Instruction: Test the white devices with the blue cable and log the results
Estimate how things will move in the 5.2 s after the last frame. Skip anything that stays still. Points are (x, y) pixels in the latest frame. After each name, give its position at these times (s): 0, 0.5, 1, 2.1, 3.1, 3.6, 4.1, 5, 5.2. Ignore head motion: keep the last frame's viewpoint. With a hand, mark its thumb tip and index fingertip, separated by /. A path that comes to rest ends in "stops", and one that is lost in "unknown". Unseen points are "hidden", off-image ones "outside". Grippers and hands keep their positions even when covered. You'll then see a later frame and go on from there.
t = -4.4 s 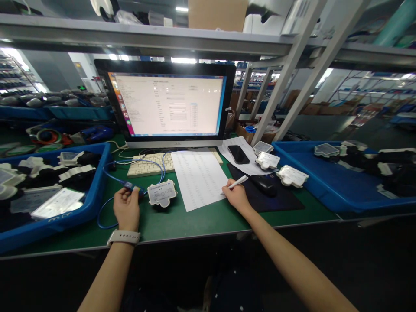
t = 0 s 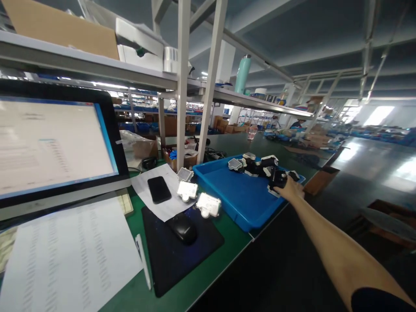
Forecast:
white and black device: (278, 181) (277, 180) (220, 190) outside outside outside outside outside outside
right hand: (272, 185)/(284, 177) (272, 182)/(284, 176) (227, 173)/(222, 180) outside/(71, 289) outside outside outside outside outside

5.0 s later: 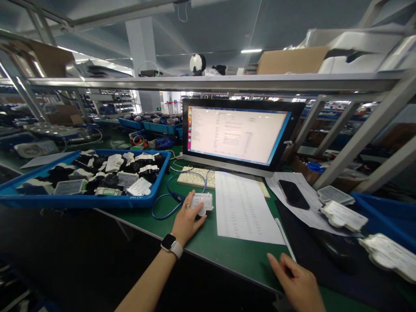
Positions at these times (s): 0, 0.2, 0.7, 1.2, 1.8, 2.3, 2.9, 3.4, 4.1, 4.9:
left hand: (203, 215)/(203, 206) (203, 215)/(202, 205) (203, 215)/(202, 206) (203, 215)/(203, 205) (203, 215)/(203, 206) (203, 215)/(203, 206) (203, 215)/(203, 204) (181, 199)/(177, 194) (183, 188)/(182, 192) (184, 191)/(180, 187)

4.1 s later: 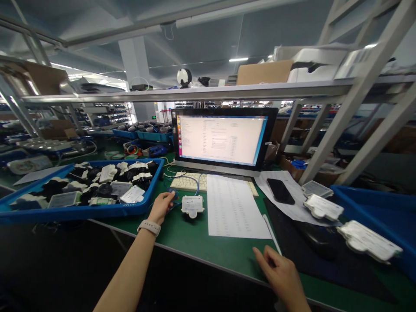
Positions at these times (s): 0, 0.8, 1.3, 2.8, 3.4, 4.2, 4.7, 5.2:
blue cable with connector: (173, 202) (173, 200) (185, 192) (187, 197) stops
left hand: (175, 193)/(174, 197) (176, 196)/(172, 192) (188, 199)/(185, 189) (188, 205)/(185, 195) stops
right hand: (254, 251)/(268, 269) (253, 251)/(268, 269) (254, 251)/(268, 269) (312, 233)/(311, 227) (302, 236)/(300, 223) (303, 236)/(300, 223) (303, 236)/(300, 222) (303, 234)/(306, 219)

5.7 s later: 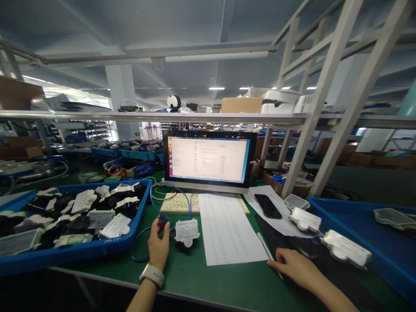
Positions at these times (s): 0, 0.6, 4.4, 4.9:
white pen: (268, 253) (270, 255) outside (282, 260)
blue cable with connector: (163, 218) (164, 218) hidden (149, 243)
white and black device: hidden hidden (340, 228) (245, 237)
right hand: (269, 259)/(281, 267) (274, 263)/(280, 267) (365, 251)/(399, 260) (258, 248)/(273, 255)

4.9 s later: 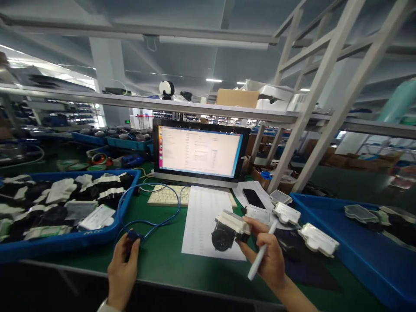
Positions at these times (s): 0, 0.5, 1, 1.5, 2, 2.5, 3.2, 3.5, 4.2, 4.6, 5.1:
white pen: (263, 250) (180, 239) (182, 270) (179, 263) (178, 260) (178, 256) stops
blue cable with connector: (133, 235) (123, 237) (127, 237) (144, 226) stops
white and black device: (230, 230) (174, 222) (174, 233) (173, 232) (172, 229) stops
left hand: (139, 240)/(130, 231) (130, 239)/(122, 232) (134, 239)/(126, 231) (151, 231)/(143, 223) (148, 231)/(138, 226) (147, 232)/(141, 226) (149, 232)/(141, 225) stops
right hand: (242, 240)/(255, 246) (180, 231)/(175, 236) (179, 260)/(172, 262) (178, 257)/(172, 252) (177, 252)/(169, 247) (182, 251)/(170, 247) (183, 252)/(169, 245) (182, 252)/(170, 248) (179, 252)/(168, 244) stops

